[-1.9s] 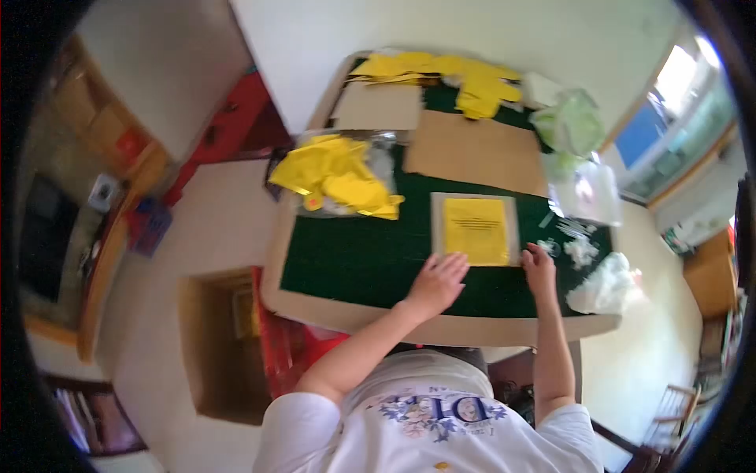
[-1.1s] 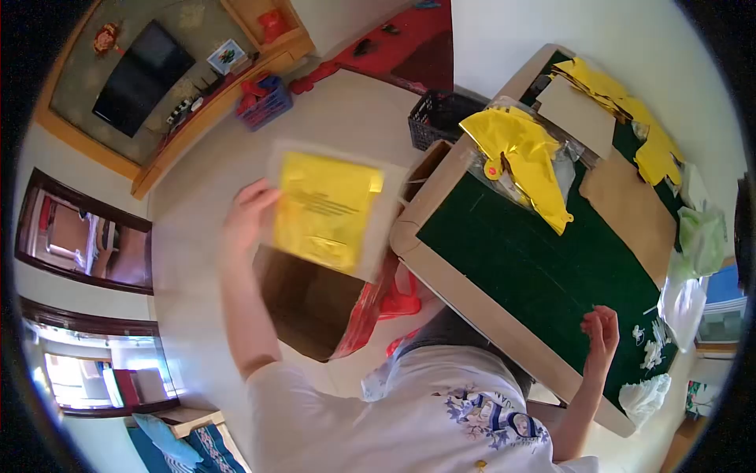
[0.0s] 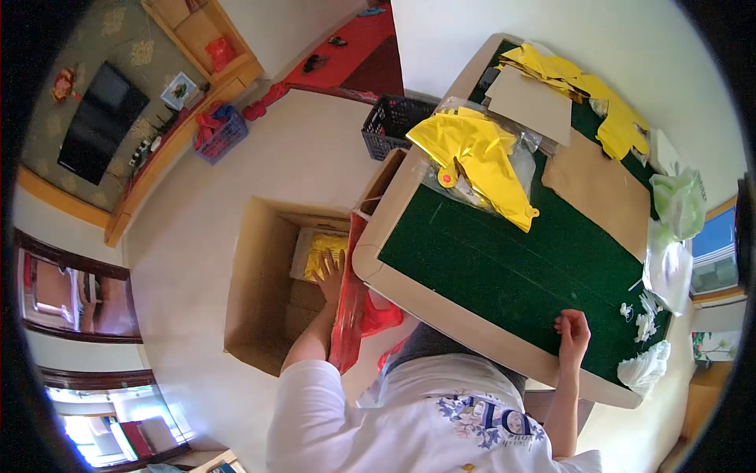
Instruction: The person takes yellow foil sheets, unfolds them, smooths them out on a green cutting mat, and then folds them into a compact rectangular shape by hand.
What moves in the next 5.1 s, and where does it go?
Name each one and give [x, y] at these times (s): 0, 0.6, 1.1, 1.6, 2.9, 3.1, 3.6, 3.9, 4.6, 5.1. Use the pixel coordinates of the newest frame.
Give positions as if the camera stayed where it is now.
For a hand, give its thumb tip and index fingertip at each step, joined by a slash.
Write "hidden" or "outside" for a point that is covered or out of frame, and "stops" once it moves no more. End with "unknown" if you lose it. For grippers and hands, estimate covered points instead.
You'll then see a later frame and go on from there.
yellow foil letter A balloon: [478, 157] [478, 157] [473, 158] [461, 251] [511, 311] [504, 313] [473, 206] [458, 246] [527, 302] [538, 269]
yellow foil letter A balloon: [468, 150] [468, 150] [462, 149] [469, 255] [513, 315] [505, 317] [584, 270] [661, 285] [630, 202] [559, 154]
left hand: [344, 271]/[340, 252] [360, 285]/[351, 266] [404, 257]/[398, 232] [412, 239]/[430, 230] [507, 288]/[493, 290] [500, 285]/[489, 287] [403, 218]/[406, 223] [380, 225]/[380, 222] [516, 263]/[514, 244] [464, 159]/[461, 152]
right hand: [564, 316]/[562, 313] [562, 318]/[561, 313] [513, 189]/[520, 185] [522, 283]/[522, 278] [515, 291]/[519, 283] [513, 297]/[520, 290] [659, 288]/[661, 286] [707, 294]/[713, 286] [666, 214]/[656, 188] [619, 167]/[598, 144]

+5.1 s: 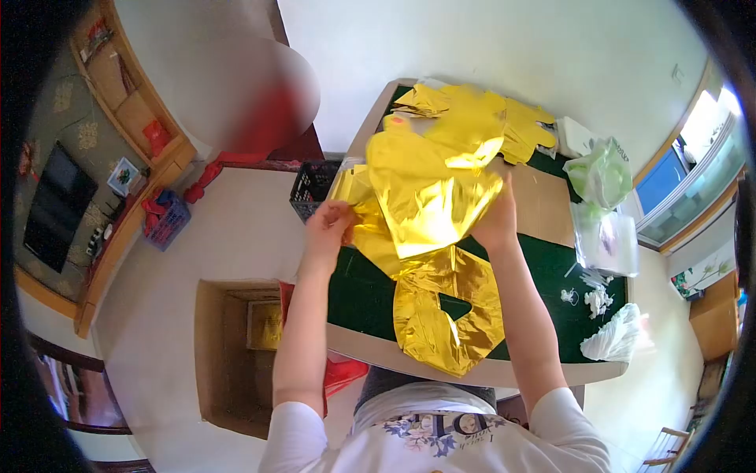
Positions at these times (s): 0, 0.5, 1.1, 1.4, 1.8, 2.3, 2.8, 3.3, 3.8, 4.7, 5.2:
yellow foil letter A balloon: [443, 290] [443, 290] [441, 281] [454, 288] [525, 251] [518, 251] [532, 243] [524, 240] [522, 244] [522, 250] [520, 252]
yellow foil letter A balloon: [439, 183] [413, 251] [273, 149] [360, 211] [367, 207] [378, 213] stops
left hand: [351, 215]/[348, 209] [321, 217]/[328, 219] [340, 135]/[333, 131] [422, 217]/[418, 213] [423, 229]/[421, 223] [508, 298]/[507, 269] [516, 292]/[523, 265] [478, 197]/[458, 176] [516, 292]/[522, 264] [519, 294]/[525, 264] unknown
right hand: [496, 175]/[471, 163] [456, 239]/[447, 239] [479, 283]/[473, 274] [514, 289]/[521, 280] [573, 274]/[577, 269] [527, 318]/[538, 304] [545, 271]/[550, 253] [538, 272]/[542, 255] [560, 290]/[560, 278] [546, 290]/[551, 272] [571, 274]/[577, 278]

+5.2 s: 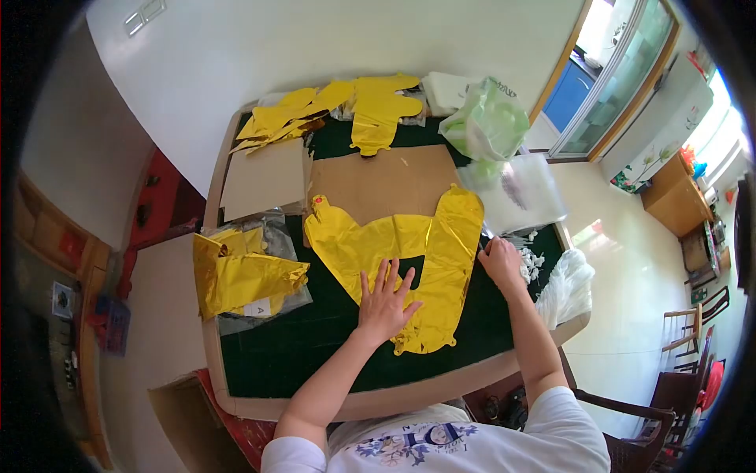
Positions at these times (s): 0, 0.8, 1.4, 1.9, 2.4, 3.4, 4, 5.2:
yellow foil letter F balloon: [379, 111] [379, 111] [377, 105] [374, 107] [396, 44] [414, 211] [399, 273] [410, 268]
right hand: [480, 253]/[489, 253] [413, 179]/[413, 175] [376, 154]/[380, 149] [375, 152]/[378, 146] [409, 25]/[419, 30] [421, 292]/[429, 288] [425, 356]/[428, 342] [466, 278]/[465, 265]

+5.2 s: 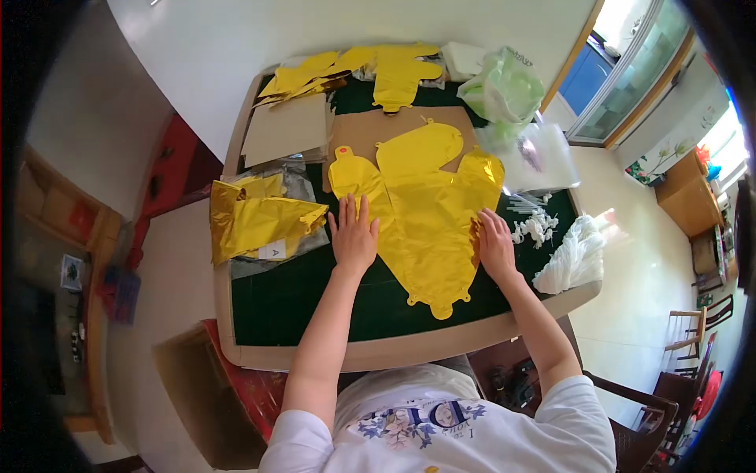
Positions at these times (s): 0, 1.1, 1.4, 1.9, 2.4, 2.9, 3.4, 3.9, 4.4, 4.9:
right hand: [482, 229]/[482, 215] [487, 230]/[486, 212] [484, 231]/[482, 217] [481, 230]/[477, 217] [481, 231]/[479, 216] [465, 205]/[462, 192] [305, 92]/[301, 85] [284, 90]/[288, 90] [294, 35]/[296, 35] outside

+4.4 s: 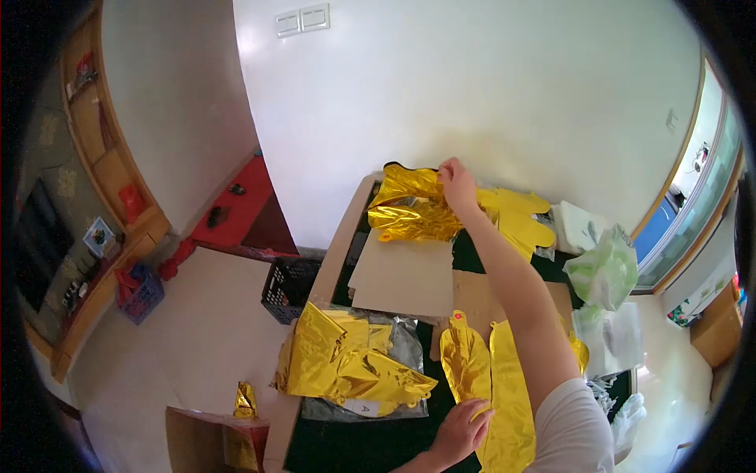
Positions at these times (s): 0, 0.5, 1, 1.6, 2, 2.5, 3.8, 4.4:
long yellow foil letter balloon: [413, 199] [438, 217] [493, 134] [562, 166] [561, 187] [528, 175] [318, 119] outside
crinkled yellow foil letter balloon: [408, 219] [427, 241] [411, 253] [443, 233] [414, 208] [392, 183] [434, 211] hidden
narrow yellow foil letter balloon: [416, 207] [442, 223] [502, 145] [560, 177] [561, 195] [534, 180] [268, 67] [548, 203]
left hand: [486, 423]/[491, 409] [481, 411]/[483, 398] [373, 265]/[364, 266] [395, 217]/[388, 212] [374, 181]/[360, 179] [413, 194]/[409, 188] [278, 91]/[267, 93] [557, 440]/[500, 321]
right hand: [443, 167]/[444, 166] [460, 124]/[461, 125] [552, 80]/[549, 80] [611, 109]/[606, 109] [590, 129]/[587, 129] [560, 126]/[559, 127] [451, 236]/[449, 226] [621, 321]/[633, 207]

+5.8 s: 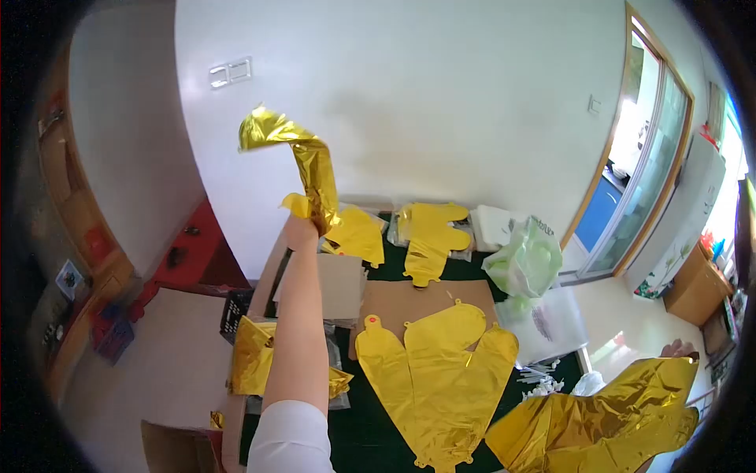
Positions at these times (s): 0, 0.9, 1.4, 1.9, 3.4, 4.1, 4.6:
long yellow foil letter balloon: [602, 420] [605, 388] [498, 343] [451, 391] [448, 390] stops
narrow yellow foil letter balloon: [307, 160] [343, 226] stops
left hand: [309, 214]/[303, 219] [349, 228]/[338, 207] [430, 469]/[444, 409] [437, 462]/[434, 460] [449, 406]/[443, 379] [455, 438]/[463, 413] [449, 442]/[455, 419]
right hand: [660, 365]/[667, 358] [680, 314]/[687, 297] [630, 217]/[625, 202] [489, 316]/[491, 309] [487, 387]/[487, 377] stops

